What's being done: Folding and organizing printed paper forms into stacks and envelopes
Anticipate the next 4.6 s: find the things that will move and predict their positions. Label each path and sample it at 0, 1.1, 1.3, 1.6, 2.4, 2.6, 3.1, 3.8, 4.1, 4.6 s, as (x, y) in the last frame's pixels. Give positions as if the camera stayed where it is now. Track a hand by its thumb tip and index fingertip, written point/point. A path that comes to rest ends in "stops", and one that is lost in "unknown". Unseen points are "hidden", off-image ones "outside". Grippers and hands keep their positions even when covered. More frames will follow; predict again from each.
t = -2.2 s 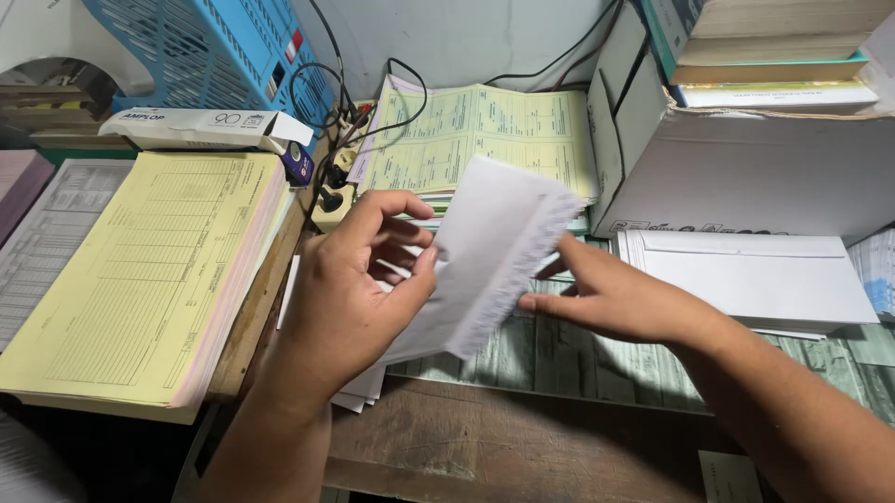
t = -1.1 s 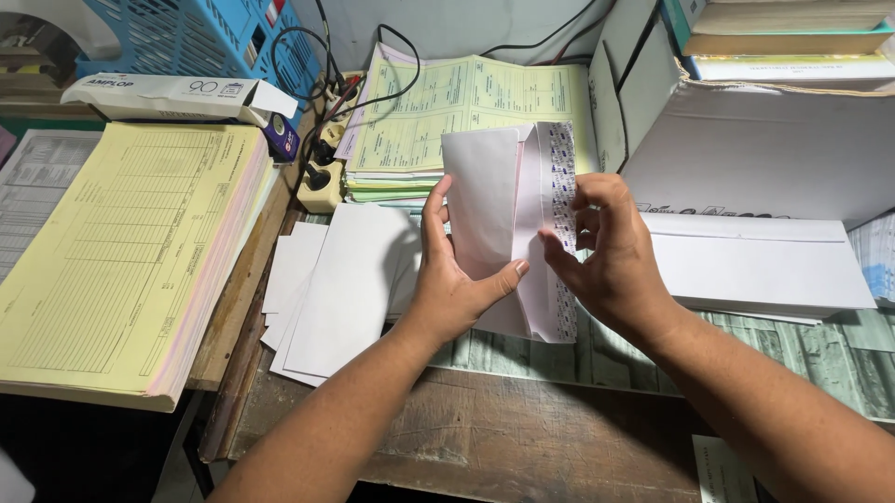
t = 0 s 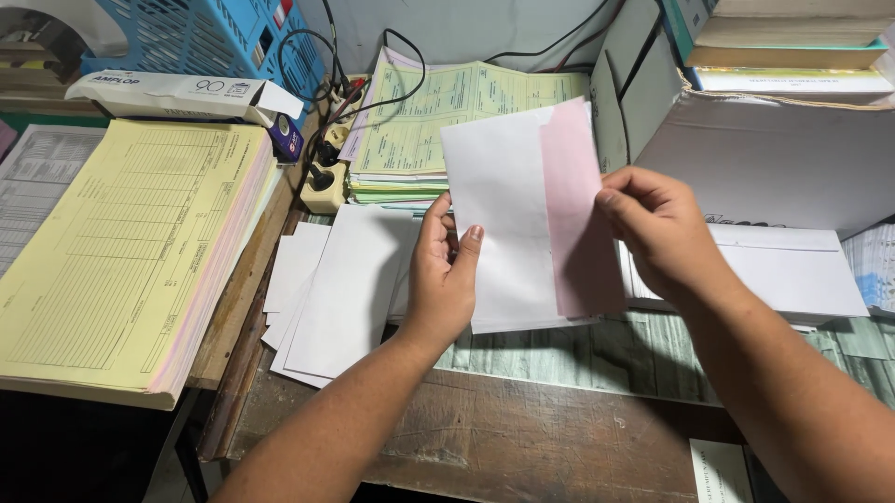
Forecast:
white envelope: (515, 224) (553, 226) (554, 226) (549, 250) (538, 253) (546, 258) (726, 281) (741, 275) (733, 276) (749, 266)
pink printed form: (580, 210) (500, 227) (496, 226) (500, 233) (496, 230) (495, 231) (495, 233) (558, 327) (561, 330) (622, 274)
left hand: (474, 230)/(456, 190) (513, 223)/(505, 264) (504, 221)/(494, 259) (509, 228)/(497, 263) (504, 223)/(499, 255) (501, 223)/(498, 247) (496, 236)/(511, 231) (560, 310)/(564, 317) (570, 311)/(569, 317) (622, 260)/(627, 261)
right hand: (598, 194)/(590, 203) (632, 180)/(626, 179) (620, 173)/(614, 198) (592, 206)/(612, 218) (568, 223)/(560, 211) (568, 241)/(581, 205) (722, 247)/(703, 236) (852, 181)/(854, 205) (756, 353)/(777, 226) (842, 243)/(854, 217)

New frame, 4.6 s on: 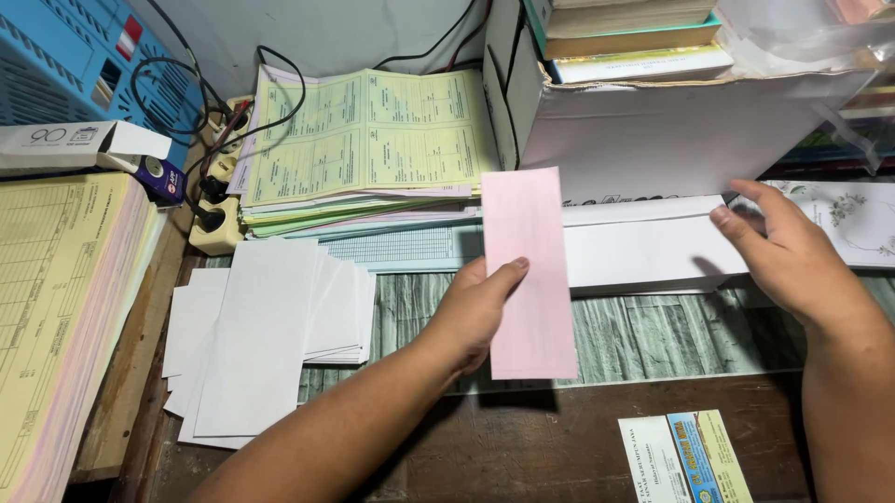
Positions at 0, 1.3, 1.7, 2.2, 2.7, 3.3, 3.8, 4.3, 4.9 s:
white envelope: (646, 245) (622, 251) stops
pink printed form: (529, 274) (476, 295) (477, 327) (477, 352) (479, 355) (508, 372) (537, 425) (537, 408) (531, 407)
left hand: (524, 261)/(533, 259) (459, 312)/(438, 269) (491, 362)/(449, 277) (483, 329)/(481, 343) (451, 318)/(453, 321) (411, 344)/(409, 287) (483, 443)/(480, 347) outside/(515, 386) (503, 471)/(444, 395)
right hand: (719, 212)/(729, 183) (512, 309)/(509, 285) (494, 339)/(507, 317) (479, 371)/(514, 356) (491, 346)/(529, 345) (593, 369)/(584, 313) (609, 421)/(602, 304) (570, 427)/(553, 404) (565, 435)/(566, 363)

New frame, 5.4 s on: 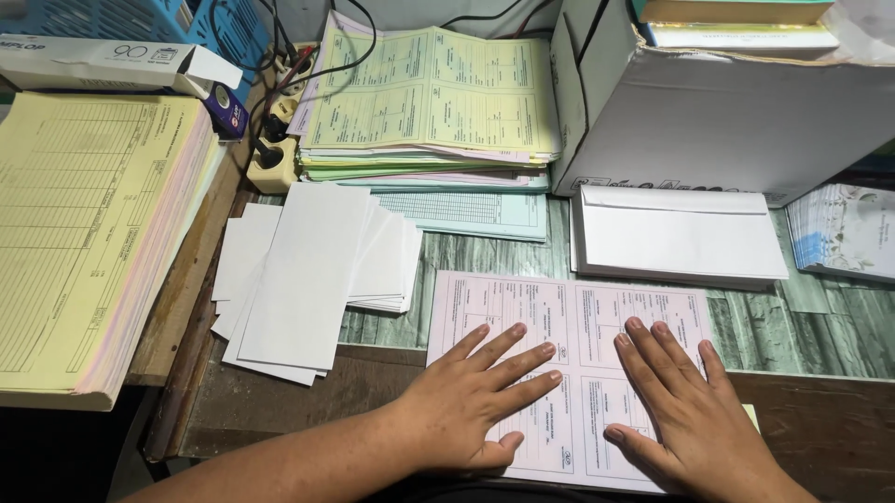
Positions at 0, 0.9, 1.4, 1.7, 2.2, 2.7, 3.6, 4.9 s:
pink printed form: (573, 377) (573, 369) (576, 370) (578, 374) (578, 373) (581, 376) (552, 363) (422, 146)
left hand: (517, 441)/(557, 377) (564, 427)/(547, 324) (513, 431)/(500, 303) (473, 474)/(492, 299) (442, 479)/(470, 301) (544, 473)/(554, 353) (484, 493)/(505, 365) (323, 214)/(358, 167)
right hand: (608, 432)/(618, 337) (588, 383)/(615, 304) (619, 410)/(626, 313) (664, 474)/(633, 314) outside/(663, 327) (591, 470)/(585, 345) (672, 472)/(641, 415) (559, 194)/(537, 171)

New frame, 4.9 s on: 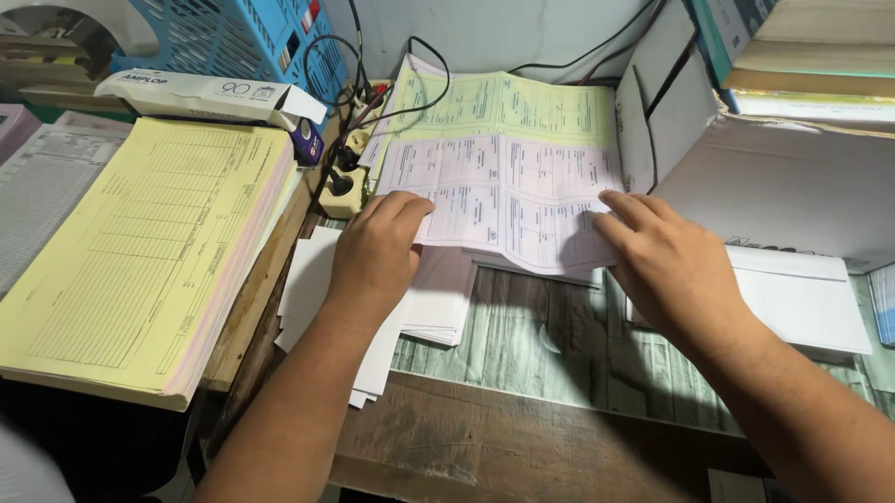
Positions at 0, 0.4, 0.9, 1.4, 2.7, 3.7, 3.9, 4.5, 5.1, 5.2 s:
pink printed form: (501, 200) (493, 173) (487, 142) (499, 133) stops
white envelope: (366, 335) (366, 335) (366, 335) (371, 309) (454, 266) (536, 306) (537, 307) (535, 299) (506, 278) (515, 297)
yellow printed form: hidden hidden hidden hidden hidden hidden (539, 304) (543, 316) (593, 254) (605, 262)
left hand: (388, 247)/(426, 206) (412, 242)/(412, 190) (409, 270)/(376, 231) (430, 277)/(386, 220) (418, 250)/(412, 206) (553, 337)/(499, 223) (550, 327)/(491, 218) (547, 326)/(492, 214) (531, 300)/(449, 203) (507, 279)/(448, 207)
right hand: (623, 249)/(602, 225) (556, 223)/(545, 222) (548, 193)/(542, 166) (499, 234)/(479, 187) (499, 356)/(476, 283) (557, 308)/(547, 284) (559, 306)/(547, 283) (555, 295)/(549, 292) (625, 260)/(628, 251) (637, 264)/(639, 239)

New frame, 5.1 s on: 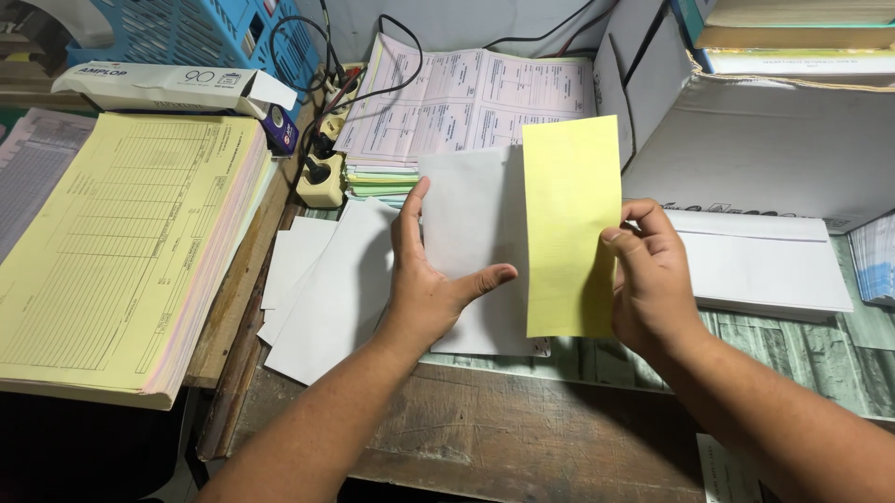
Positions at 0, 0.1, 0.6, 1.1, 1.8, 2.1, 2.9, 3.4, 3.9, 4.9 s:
white envelope: (478, 251) (490, 271) (490, 257) (500, 260) (594, 187) (750, 276) (746, 263) (738, 252) (733, 258) (733, 258)
yellow printed form: (573, 226) (585, 234) (557, 286) (517, 325) (570, 320) (568, 348) (573, 351) (572, 350) (567, 337) (551, 263)
left hand: (510, 275)/(423, 182) (486, 255)/(423, 187) (465, 240)/(478, 225) (453, 237)/(511, 249) (497, 317)/(485, 254) (503, 326)/(510, 274) (505, 330)/(520, 286) (505, 328)/(520, 287) (505, 312)/(521, 276) (483, 246)/(450, 203)
right hand: (605, 231)/(608, 221) (617, 234)/(618, 208) (565, 272)/(554, 266) (540, 299)/(516, 272) (620, 235)/(609, 209) (806, 228)/(786, 172) (701, 324)/(693, 278) (704, 283)/(695, 290) (635, 323)/(647, 296) (589, 258)/(579, 224)

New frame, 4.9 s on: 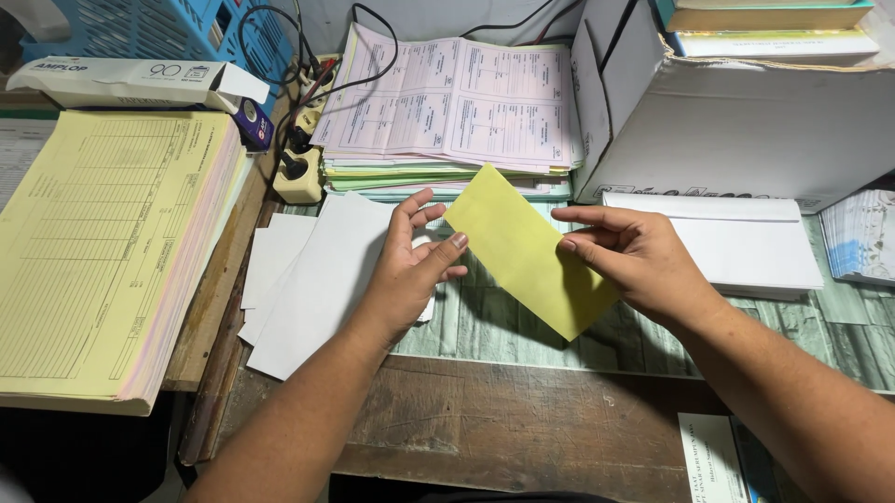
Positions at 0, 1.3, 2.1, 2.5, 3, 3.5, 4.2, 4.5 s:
yellow printed form: (531, 251) (510, 301) (499, 292) (506, 293) (502, 294) (581, 202) (605, 328) (581, 400)
left hand: (463, 236)/(429, 194) (536, 334)/(498, 224) (522, 311)/(506, 256) (518, 299)/(498, 240) (506, 322)/(482, 250) (479, 279)/(485, 266) (438, 299)/(434, 206) (442, 356)/(456, 343)
right hand: (569, 245)/(559, 211) (512, 345)/(531, 327) (504, 334)/(507, 309) (524, 310)/(512, 293) (515, 322)/(517, 312) (713, 209)/(689, 174) (753, 347)/(764, 201) (687, 418)/(645, 342)

